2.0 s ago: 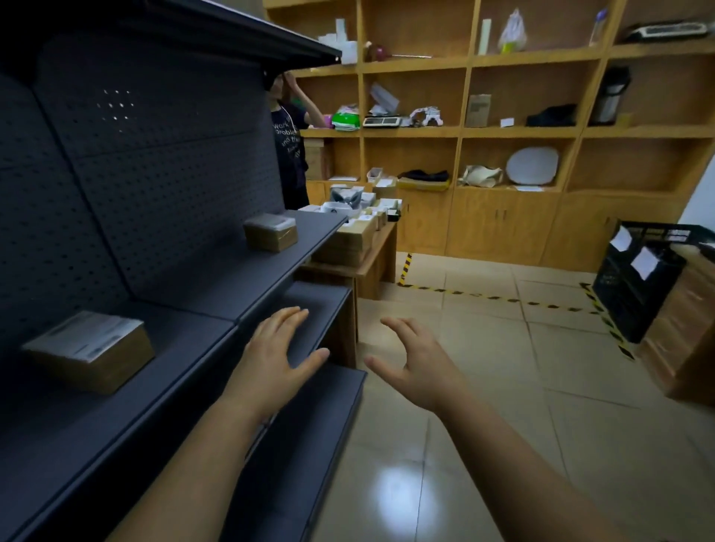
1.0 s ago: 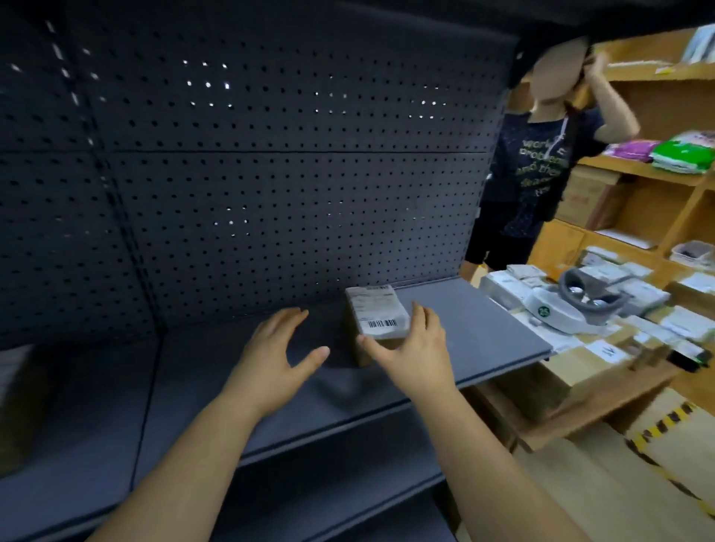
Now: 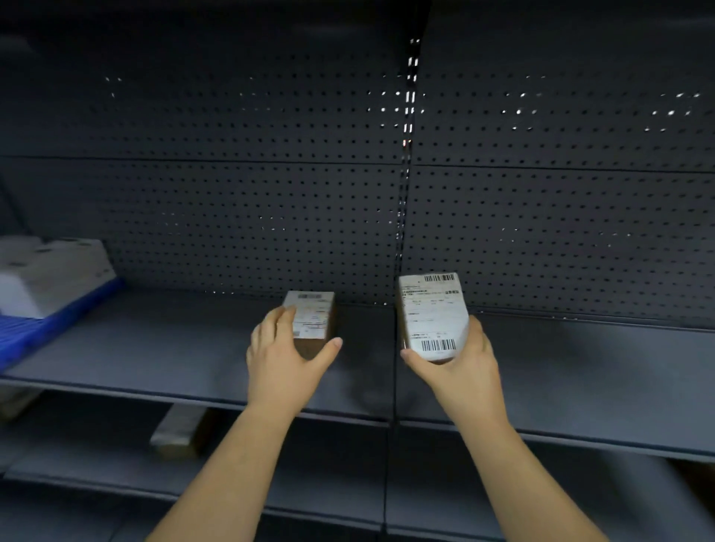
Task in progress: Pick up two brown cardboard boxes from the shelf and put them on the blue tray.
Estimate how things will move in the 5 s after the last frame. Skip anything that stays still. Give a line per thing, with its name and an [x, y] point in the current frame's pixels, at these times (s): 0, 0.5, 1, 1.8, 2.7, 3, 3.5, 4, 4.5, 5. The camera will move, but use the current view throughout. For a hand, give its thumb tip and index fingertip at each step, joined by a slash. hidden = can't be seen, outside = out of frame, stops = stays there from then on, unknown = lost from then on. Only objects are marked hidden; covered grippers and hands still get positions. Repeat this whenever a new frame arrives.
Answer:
small brown cardboard box with white label: [432, 316] [410, 327] [191, 340] outside outside outside outside outside outside outside
small brown cardboard box with white label: [309, 321] [306, 319] [70, 356] outside outside outside outside outside outside outside
left hand: [338, 338]/[292, 306] [329, 335]/[279, 320] [87, 415]/outside unknown
right hand: [406, 353]/[454, 318] [374, 361]/[434, 324] [160, 401]/[210, 328] outside outside outside outside outside outside outside

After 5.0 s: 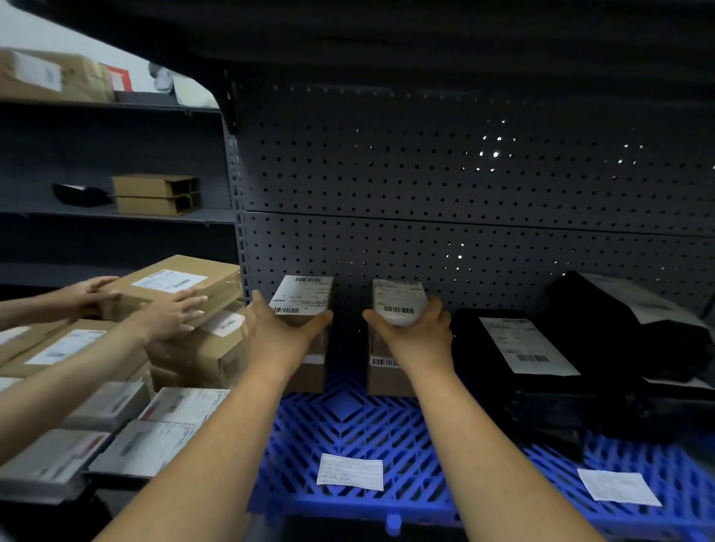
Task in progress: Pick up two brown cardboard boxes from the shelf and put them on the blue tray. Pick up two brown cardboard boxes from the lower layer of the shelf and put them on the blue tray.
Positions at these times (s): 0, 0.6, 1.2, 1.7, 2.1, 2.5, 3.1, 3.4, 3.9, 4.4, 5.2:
small brown cardboard box with white label: [398, 310] [403, 328] stops
small brown cardboard box with white label: [302, 304] [315, 322] stops
small brown cardboard box with narrower white label: [604, 540] [604, 540] [604, 540] [604, 540] [604, 540] [604, 540] [604, 540] [604, 540] [598, 527] outside hidden
left hand: [332, 309]/[267, 290] outside/[440, 481] outside outside outside outside outside outside outside/[570, 532] outside unknown
right hand: [363, 312]/[430, 295] outside/[529, 508] outside outside outside outside outside outside outside outside unknown

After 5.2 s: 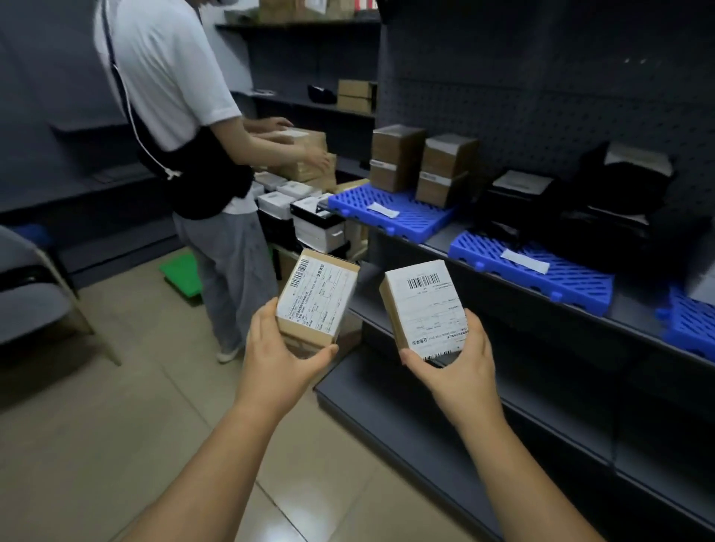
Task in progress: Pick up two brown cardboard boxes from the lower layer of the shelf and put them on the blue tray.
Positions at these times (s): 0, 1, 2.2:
small brown cardboard box with white label: [425, 312] [427, 145] [449, 114]
small brown cardboard box with narrower white label: [316, 300] [350, 133] [395, 104]
left hand: [334, 348]/[281, 295] [355, 160]/[328, 124] [401, 99]/[380, 98]
right hand: [404, 355]/[463, 306] [394, 163]/[454, 141] [422, 100]/[477, 110]

